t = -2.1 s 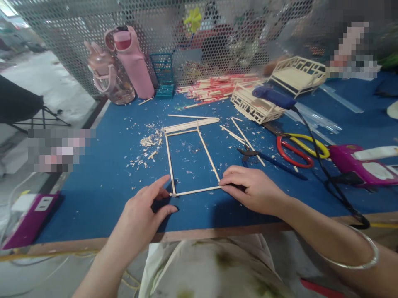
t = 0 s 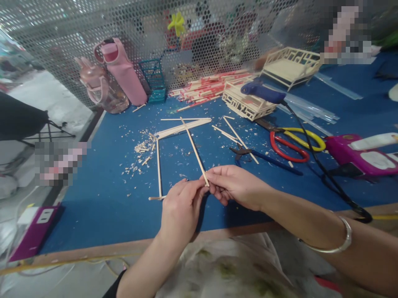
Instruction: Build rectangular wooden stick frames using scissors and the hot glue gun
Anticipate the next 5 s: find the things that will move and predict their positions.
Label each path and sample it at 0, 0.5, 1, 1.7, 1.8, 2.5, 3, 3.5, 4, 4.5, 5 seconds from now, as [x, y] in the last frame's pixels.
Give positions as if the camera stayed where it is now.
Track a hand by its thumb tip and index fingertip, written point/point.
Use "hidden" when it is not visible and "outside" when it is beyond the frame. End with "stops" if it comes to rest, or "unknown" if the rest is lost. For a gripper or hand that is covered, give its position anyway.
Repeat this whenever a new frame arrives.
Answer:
blue hot glue gun: [264, 92] [264, 92] [264, 92] [264, 92] [264, 92] [264, 92] [264, 92] [264, 92] [252, 83] [249, 191] [244, 194]
left hand: [205, 186]/[206, 185] [197, 205]/[197, 199] [178, 227]/[175, 241] [152, 260]/[150, 275] [165, 271]/[158, 288] [260, 283]/[273, 293] [185, 250]/[184, 277] [142, 209]/[141, 196] [151, 202]/[153, 191] [156, 202]/[160, 197] [157, 203]/[159, 193]
right hand: [204, 175]/[206, 187] [242, 194]/[254, 199] [253, 206]/[251, 223] [248, 224]/[250, 241] [255, 224]/[258, 252] [242, 245]/[249, 212] [263, 221]/[261, 239] [275, 114]/[274, 91] [246, 96]/[257, 79] [250, 202]/[249, 207] [251, 210]/[237, 204]

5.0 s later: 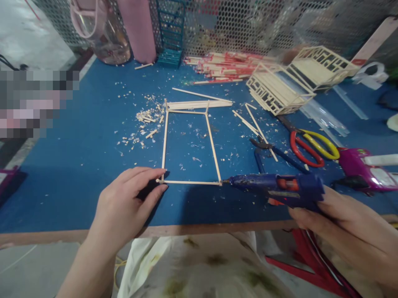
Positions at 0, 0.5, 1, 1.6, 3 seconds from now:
blue hot glue gun: [283, 188] [282, 189] [283, 192] [326, 192] [204, 188]
left hand: [163, 184]/[164, 173] [163, 184]/[165, 175] [163, 184]/[164, 174] [155, 188]/[162, 171] [141, 188]/[155, 168]
right hand: [288, 206]/[271, 197] [287, 207]/[278, 207] [291, 210]/[274, 203] [314, 213]/[298, 215] [214, 207]/[201, 189]

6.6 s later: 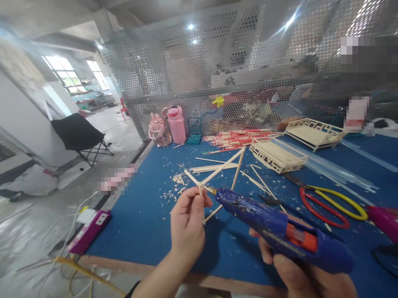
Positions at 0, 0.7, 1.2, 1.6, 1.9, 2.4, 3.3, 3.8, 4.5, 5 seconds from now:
rectangular wooden stick frame: [220, 184] [220, 181] [216, 184] [217, 184] [217, 184] [218, 185] [219, 178] [234, 207] [223, 139] [202, 143]
blue hot glue gun: [283, 228] [281, 220] [305, 174] [299, 168] [308, 172] [298, 171] [285, 139] [293, 150] stops
left hand: [203, 193]/[207, 195] [201, 193]/[205, 192] [208, 194]/[203, 191] [208, 193]/[203, 192] [207, 193]/[203, 191] [209, 194]/[204, 191] [206, 203]/[211, 203] [217, 232]/[231, 237] [196, 139]/[191, 138] [195, 131]/[194, 129]
right hand: [269, 251]/[257, 221] [272, 247]/[258, 232] [299, 197]/[284, 187] [295, 192]/[283, 187] [301, 193]/[289, 186] [290, 192]/[280, 172] [287, 144]/[285, 136] [244, 177]/[233, 167] [258, 186]/[251, 176] [215, 215]/[205, 202]

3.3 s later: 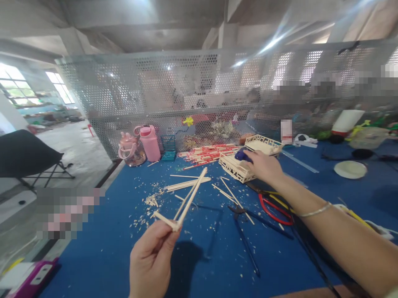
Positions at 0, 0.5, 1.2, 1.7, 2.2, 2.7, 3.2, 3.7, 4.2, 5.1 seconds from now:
rectangular wooden stick frame: [188, 199] [203, 227] [189, 162] [172, 165] [187, 180] [192, 189] [188, 192] [202, 218] [201, 217] [191, 215]
blue hot glue gun: [244, 156] [250, 164] stops
left hand: [176, 228]/[181, 228] [187, 260]/[201, 262] [163, 163]/[159, 163] [164, 155]/[162, 154] [169, 171]/[166, 170] [168, 178]/[168, 177] [172, 186]/[173, 182] [175, 227]/[182, 225] [176, 233]/[183, 218] [166, 196]/[163, 191]
right hand: [246, 159]/[244, 152] [215, 193]/[205, 184] [226, 200]/[221, 191] [187, 239]/[180, 225] [217, 195]/[216, 179] [210, 199]/[206, 203] [218, 198]/[209, 200] [218, 208]/[209, 206] [222, 206]/[212, 210] [215, 188]/[215, 180]

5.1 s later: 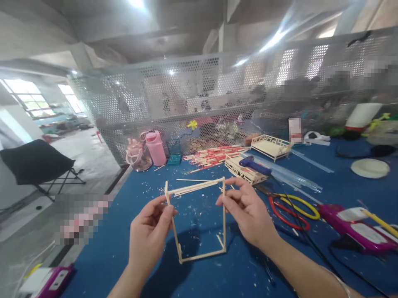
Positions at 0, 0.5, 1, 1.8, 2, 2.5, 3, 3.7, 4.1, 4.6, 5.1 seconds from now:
rectangular wooden stick frame: [200, 222] [198, 221] [196, 223] [209, 229] [210, 228] [208, 230] [206, 230] [196, 232] [198, 231] [200, 233] [211, 235]
left hand: [174, 203]/[171, 198] [172, 205]/[162, 196] [170, 205]/[165, 205] [214, 213]/[226, 207] [207, 212]/[222, 207] [205, 212]/[219, 207] [206, 214]/[216, 205] [162, 217]/[157, 206] [161, 216]/[165, 203] [169, 219]/[177, 208] [214, 217]/[226, 206]
right hand: [223, 194]/[223, 185] [223, 204]/[222, 180] [217, 213]/[217, 201] [223, 214]/[221, 202] [225, 218]/[223, 208] [225, 224]/[221, 217] [223, 225]/[217, 218] [224, 227]/[222, 202] [224, 225]/[227, 196] [225, 228]/[222, 204] [227, 227]/[220, 202]

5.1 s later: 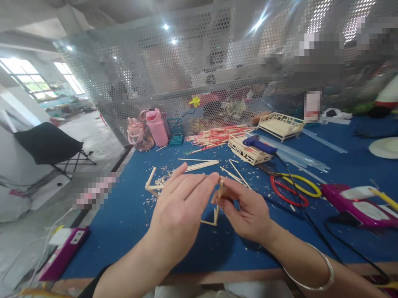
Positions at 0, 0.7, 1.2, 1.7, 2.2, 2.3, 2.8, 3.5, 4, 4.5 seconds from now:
rectangular wooden stick frame: [204, 205] [204, 208] [179, 208] [187, 218] [195, 221] [193, 222] [193, 225] [196, 223] stops
left hand: [207, 189]/[220, 179] [201, 193]/[220, 190] [167, 210]/[176, 208] [147, 209]/[148, 204] [151, 220]/[142, 200] [151, 225]/[140, 203] [153, 227]/[141, 211] [154, 226]/[148, 211] [157, 222]/[150, 211] [156, 231]/[157, 227]
right hand: [221, 200]/[214, 176] [217, 203]/[207, 189] [200, 207]/[197, 212] [201, 196]/[195, 195] [178, 219]/[160, 215] [176, 220]/[156, 221] [180, 221]/[158, 223] [183, 216]/[158, 219] [181, 217]/[159, 219] [179, 224]/[160, 226]

